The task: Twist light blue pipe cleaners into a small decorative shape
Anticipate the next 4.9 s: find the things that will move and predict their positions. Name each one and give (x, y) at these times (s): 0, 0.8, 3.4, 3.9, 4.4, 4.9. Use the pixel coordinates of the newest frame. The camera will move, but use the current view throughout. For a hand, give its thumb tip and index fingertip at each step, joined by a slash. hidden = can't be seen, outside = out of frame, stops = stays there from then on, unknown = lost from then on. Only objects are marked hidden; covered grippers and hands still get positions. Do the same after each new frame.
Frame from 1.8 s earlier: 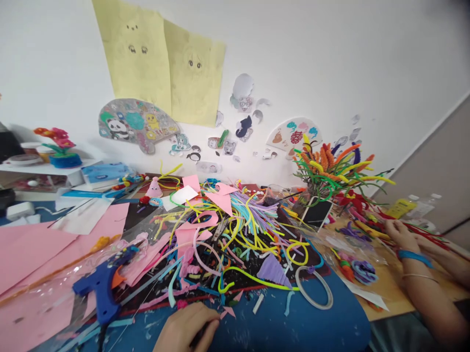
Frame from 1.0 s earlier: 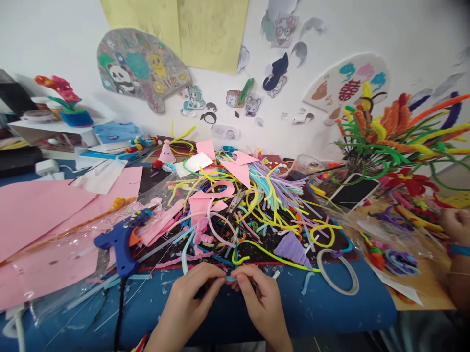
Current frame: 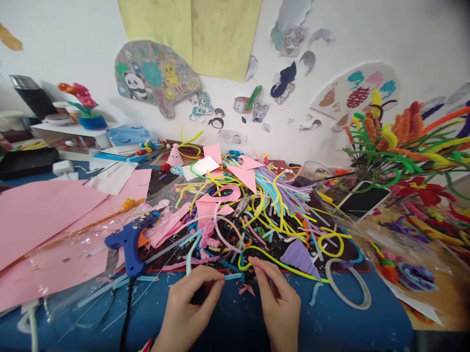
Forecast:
short light blue pipe cleaner piece: (232, 277) (236, 293) hidden (238, 296) stops
long light blue pipe cleaner: hidden hidden (295, 185) (335, 197) (342, 264) (299, 266)
left hand: (220, 281)/(224, 283) (232, 302)/(239, 305) unknown
right hand: (257, 272)/(250, 262) (243, 285)/(234, 289) (308, 182)/(303, 188) (379, 188)/(362, 195) (366, 182)/(344, 188) (291, 203)/(282, 204)

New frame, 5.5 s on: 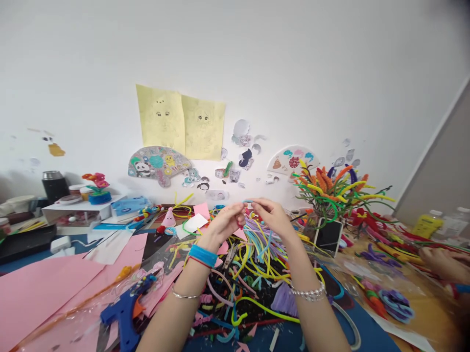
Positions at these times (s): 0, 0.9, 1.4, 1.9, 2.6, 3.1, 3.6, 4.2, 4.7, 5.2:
long light blue pipe cleaner: (248, 203) (229, 205) (231, 199) (226, 199) (240, 205) (238, 203) (237, 197) (236, 202) (234, 199) (233, 196)
left hand: (246, 204)/(249, 207) (228, 201)/(232, 211) (225, 201)/(227, 209) (220, 203)/(219, 208) (234, 217)/(242, 216) (236, 213)/(237, 216) (232, 205)/(234, 202) (230, 209)/(232, 211) (228, 199)/(229, 200) (228, 199)/(226, 199)
right hand: (253, 205)/(246, 202) (239, 202)/(234, 201) (238, 201)/(233, 200) (234, 204)/(228, 203) (248, 205)/(244, 207) (245, 201)/(242, 202) (243, 199)/(243, 200) (243, 202)/(242, 205) (239, 205)/(237, 204) (242, 203)/(238, 202)

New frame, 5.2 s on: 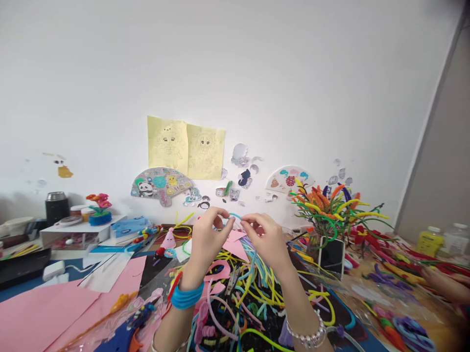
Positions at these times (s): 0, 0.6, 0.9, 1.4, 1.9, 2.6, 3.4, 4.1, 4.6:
long light blue pipe cleaner: (236, 216) (238, 223) (236, 226) (236, 225) (235, 213) (222, 216) (240, 213) (228, 255) (239, 258)
left hand: (232, 219)/(230, 219) (233, 221)/(236, 225) (236, 225)/(235, 232) (236, 230)/(239, 231) (228, 209)/(227, 219) (174, 205)/(174, 217) (224, 222)/(222, 226) (238, 224)/(240, 227) (246, 218)/(245, 219)
right hand: (244, 223)/(241, 222) (248, 223)/(240, 225) (245, 226)/(236, 226) (250, 222)/(240, 222) (251, 219)/(242, 215) (269, 219)/(265, 219) (268, 218)/(263, 210) (243, 228)/(242, 225) (251, 221)/(251, 221)

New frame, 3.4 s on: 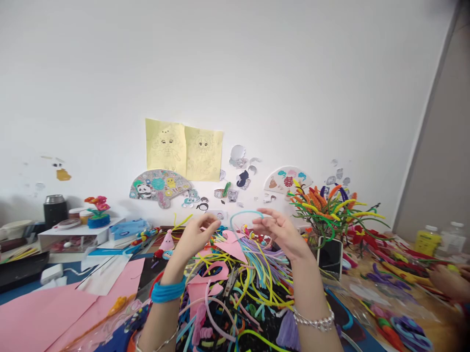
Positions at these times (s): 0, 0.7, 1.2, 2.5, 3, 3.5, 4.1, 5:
long light blue pipe cleaner: (236, 214) (224, 257) (234, 259) (239, 219) (214, 241) (226, 252) (238, 242) (238, 226)
left hand: (220, 223)/(219, 228) (234, 225)/(236, 228) (241, 219)/(240, 221) (238, 221)/(242, 232) (222, 212)/(222, 223) (239, 220)/(242, 231) (241, 231)/(241, 240) (238, 227)/(239, 230)
right hand: (264, 219)/(259, 212) (239, 229)/(238, 226) (246, 222)/(246, 223) (270, 214)/(271, 217) (238, 244)/(239, 241) (244, 226)/(243, 229) (241, 230)/(241, 232) (243, 226)/(243, 227)

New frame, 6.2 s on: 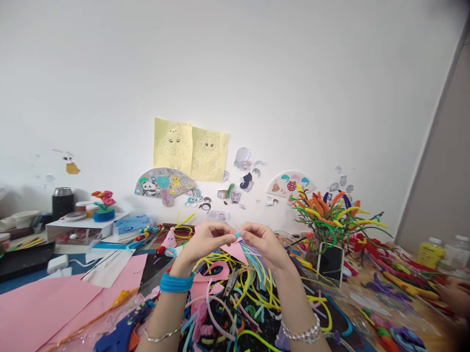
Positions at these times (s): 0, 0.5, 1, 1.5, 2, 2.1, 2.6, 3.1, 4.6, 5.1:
long light blue pipe cleaner: (239, 237) (233, 236) (227, 239) (225, 243) (227, 238) (229, 233) (228, 230) (235, 226) (247, 223) (259, 248)
left hand: (237, 238)/(236, 242) (233, 237)/(230, 244) (226, 242)/(222, 249) (224, 247)/(220, 252) (228, 235)/(226, 242) (229, 232)/(227, 240) (224, 230)/(222, 239) (234, 228)/(232, 233) (235, 231)/(230, 241) (262, 267)/(257, 274)
right hand: (240, 234)/(241, 240) (239, 236)/(236, 238) (233, 242)/(229, 241) (225, 246)/(224, 251) (228, 241)/(230, 244) (230, 236)/(231, 240) (237, 229)/(237, 232) (239, 222)/(238, 226) (256, 221)/(259, 218) (260, 217)/(267, 229)

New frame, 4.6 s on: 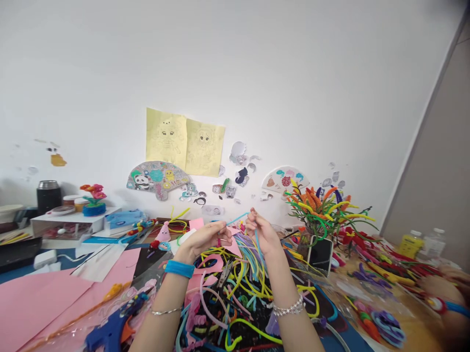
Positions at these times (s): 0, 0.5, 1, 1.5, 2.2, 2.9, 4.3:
long light blue pipe cleaner: (241, 217) (252, 241) (260, 241) (256, 233) (254, 224) (239, 223) (249, 233)
left hand: (229, 224)/(223, 235) (254, 259)/(250, 265) (259, 253)/(255, 261) (248, 240)/(246, 247) (241, 237)/(241, 235) (224, 231)/(222, 232) (236, 237)/(238, 240)
right hand: (250, 215)/(253, 212) (254, 210)/(260, 223) (274, 210)/(275, 221) (268, 206)/(270, 216) (265, 218)/(265, 211) (261, 222)/(256, 223) (267, 216)/(259, 226)

